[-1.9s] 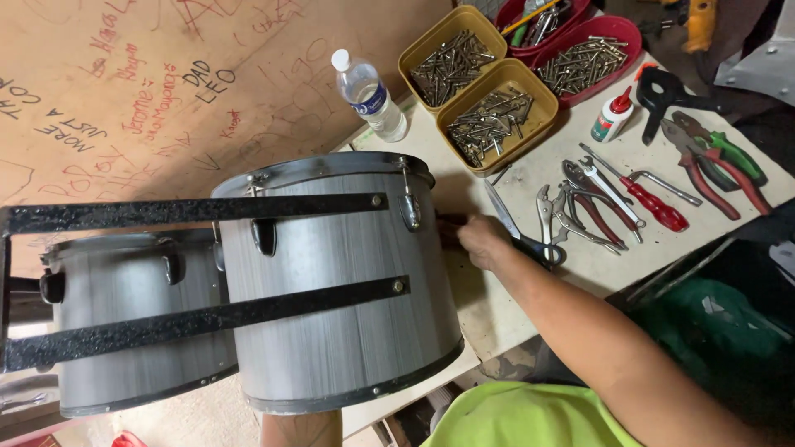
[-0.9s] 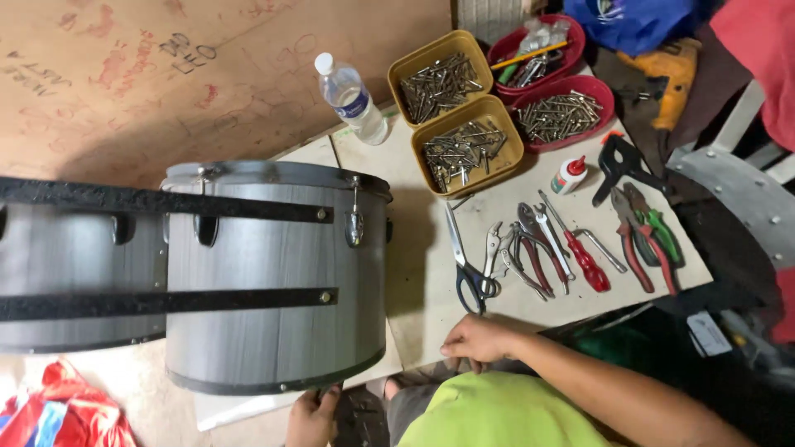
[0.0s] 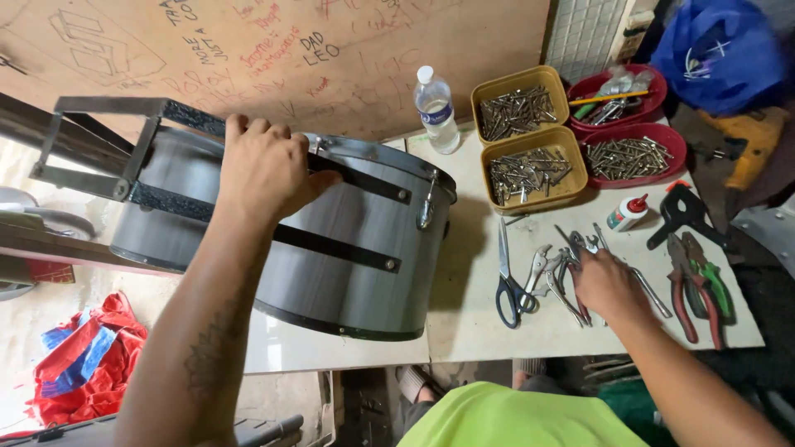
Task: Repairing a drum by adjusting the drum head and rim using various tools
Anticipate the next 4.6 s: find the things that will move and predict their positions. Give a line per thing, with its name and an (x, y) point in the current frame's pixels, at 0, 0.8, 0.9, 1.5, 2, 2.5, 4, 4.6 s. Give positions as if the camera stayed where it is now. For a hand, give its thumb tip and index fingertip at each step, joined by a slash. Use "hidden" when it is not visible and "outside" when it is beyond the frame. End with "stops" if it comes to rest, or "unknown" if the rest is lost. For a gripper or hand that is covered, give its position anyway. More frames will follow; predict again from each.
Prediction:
pair of gray drums on black metal frame: (311, 236) (302, 274) (296, 273) (295, 251) (307, 233) (306, 231) (299, 258) (297, 258)
small metal drum key: (515, 220) (515, 220) (515, 220) (515, 220) (515, 220) (515, 224) (413, 199) (432, 186)
left hand: (338, 178)/(299, 153) (288, 247)/(244, 239) (278, 266)/(232, 261) (326, 353)/(298, 366) (357, 332)/(335, 354) (356, 331)/(335, 353) (296, 372)/(301, 394) (295, 374)/(302, 395)
right hand: (576, 275)/(582, 258) (438, 183)/(439, 213) (428, 179)/(425, 206) (423, 192)/(427, 189) (470, 168)/(472, 165) (529, 229)/(515, 218) (423, 190)/(421, 197) (426, 201)/(414, 190)

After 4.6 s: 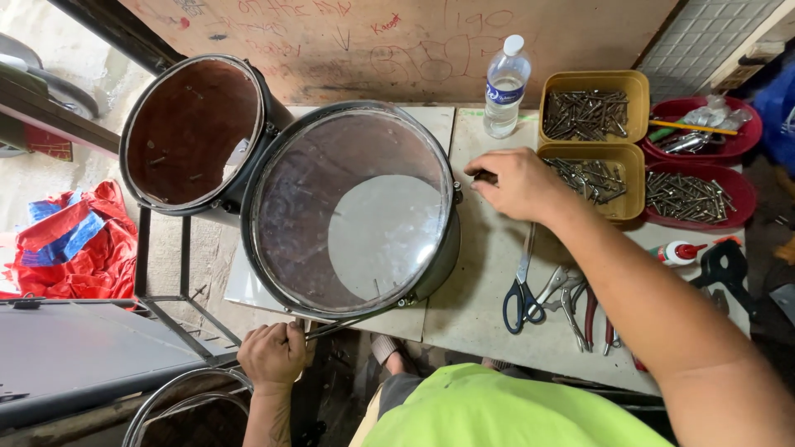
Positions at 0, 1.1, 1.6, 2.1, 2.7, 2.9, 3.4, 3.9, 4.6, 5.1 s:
small metal drum key: (484, 176) (469, 192) (472, 194) (476, 192) (480, 194) (474, 196) hidden hidden hidden hidden
left hand: (288, 325)/(290, 347) (286, 326)/(287, 348) (285, 326)/(286, 349) (292, 322)/(287, 337) (386, 298)/(377, 284) (386, 289)/(382, 279) (393, 279)/(387, 268) (393, 282)/(388, 271) (396, 284)/(390, 273) (401, 283)/(393, 274)
right hand: (474, 190)/(463, 175) (461, 196)/(454, 182) (468, 198)/(458, 185) (464, 198)/(460, 187) (473, 205)/(468, 186) (470, 202)/(459, 187) stops

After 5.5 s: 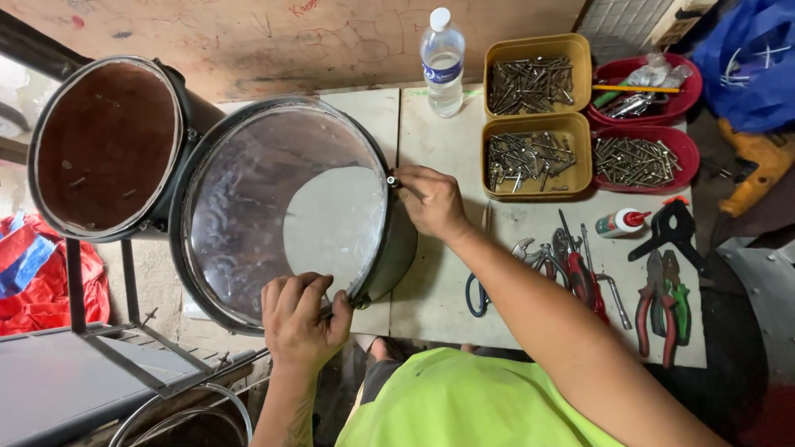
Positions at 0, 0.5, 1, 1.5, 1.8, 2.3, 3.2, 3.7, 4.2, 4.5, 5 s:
silver tension bolt: hidden hidden hidden (569, 120) (544, 140) (517, 141) (399, 169) (388, 181) stops
left hand: (339, 289)/(331, 281) (339, 290)/(331, 283) (342, 289)/(331, 286) (340, 288)/(332, 282) (339, 287)/(331, 282) (335, 303)/(309, 326) (304, 292)/(307, 301) (309, 301)/(309, 304) stops
right hand: (400, 187)/(393, 175) (513, 178)/(534, 184) (527, 174)/(528, 169) (561, 127)/(561, 120) (546, 148)/(541, 139) (512, 144)/(517, 138) (417, 164)/(406, 159) (430, 171)/(387, 181) (410, 185)/(378, 187) (386, 183)/(390, 164) (386, 185)/(402, 174)

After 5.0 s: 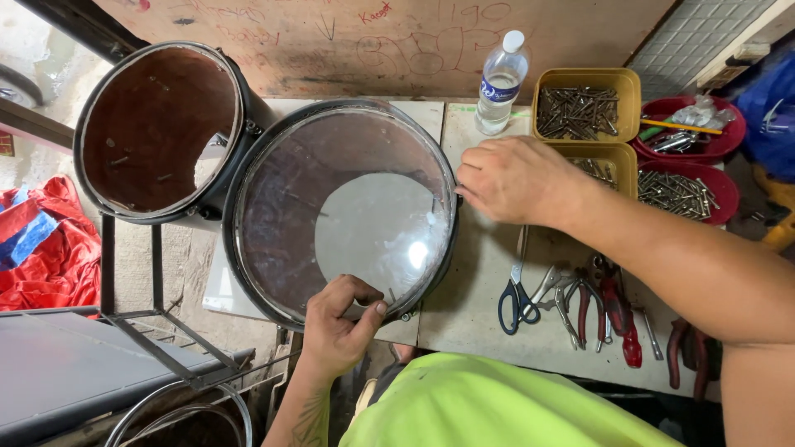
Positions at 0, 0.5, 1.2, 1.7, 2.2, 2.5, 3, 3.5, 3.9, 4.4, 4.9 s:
small metal drum key: hidden hidden (478, 178) (499, 181) (490, 178) (484, 183) (480, 181) hidden hidden hidden hidden
left hand: (380, 303)/(376, 308) (381, 302)/(377, 308) (449, 209)/(434, 201) (450, 180)/(450, 183) (460, 178)/(448, 176) (459, 183)/(450, 184) (465, 191)/(445, 186) (462, 186)/(454, 174) (462, 181)/(454, 178) (469, 192)/(458, 192) (444, 180)/(443, 188)
right hand: (459, 193)/(476, 184) (465, 201)/(452, 183) (457, 192)/(453, 183) (480, 183)/(475, 176) (472, 183)/(466, 172) (461, 194)/(458, 186) (454, 192)/(450, 186) (453, 193)/(458, 187) (450, 193)/(462, 189) (461, 210)/(459, 197) (456, 207)/(453, 190)

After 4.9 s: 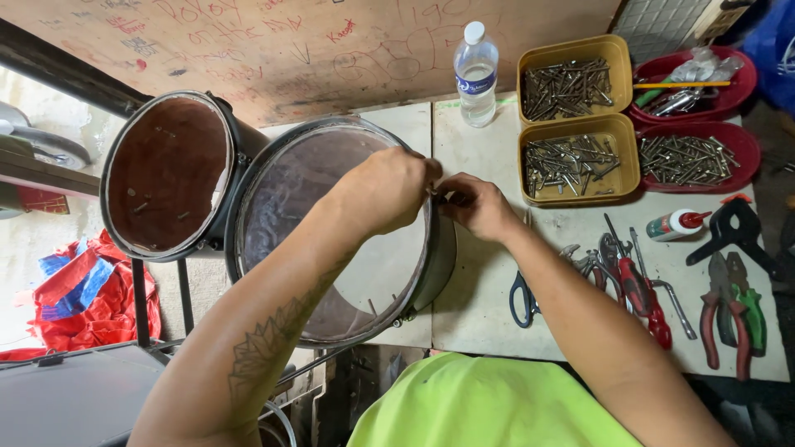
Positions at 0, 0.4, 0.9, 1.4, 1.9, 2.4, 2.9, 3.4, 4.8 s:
left hand: (414, 187)/(414, 194) (432, 190)/(434, 185) (433, 196)/(428, 196) (416, 190)/(410, 190) (437, 200)/(431, 200) (427, 181)/(398, 188) (429, 200)/(426, 202) (416, 185)/(411, 183) (429, 182)/(415, 168)

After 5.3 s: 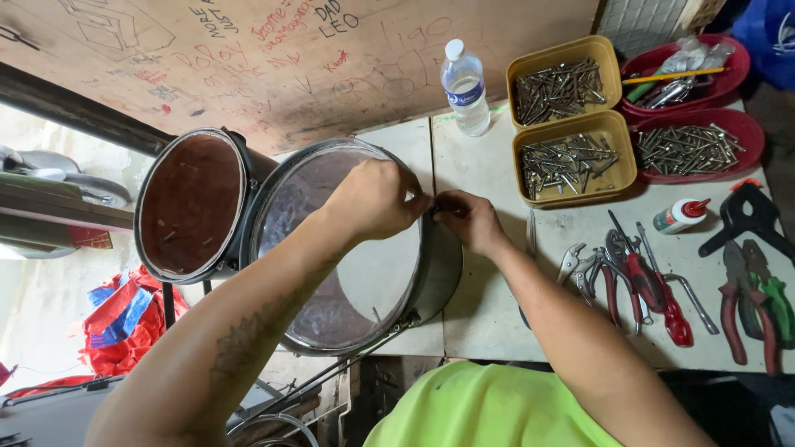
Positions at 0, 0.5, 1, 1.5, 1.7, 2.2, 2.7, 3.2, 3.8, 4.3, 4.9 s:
small metal drum key: hidden hidden (401, 174) (430, 184) (409, 201) (411, 194) (413, 193) (415, 192) (417, 182) hidden hidden
silver tension bolt: (430, 205) (428, 204) (418, 191) (419, 206) (418, 204) (415, 201) (414, 201) (413, 201) (417, 202) (416, 206) hidden
left hand: (425, 201)/(417, 196) (417, 198)/(406, 202) (388, 172)/(389, 163) (327, 262)/(322, 248) (322, 287)/(317, 273) (313, 298)/(306, 289) stops
right hand: (437, 214)/(433, 199) (435, 216)/(434, 199) (422, 196)/(412, 181) (414, 195)/(419, 189) (404, 213)/(427, 205) (423, 190)/(397, 198) (413, 205)/(443, 190) (423, 204)/(408, 196) (410, 194)/(409, 182) (412, 210)/(414, 194) (417, 205)/(423, 203)

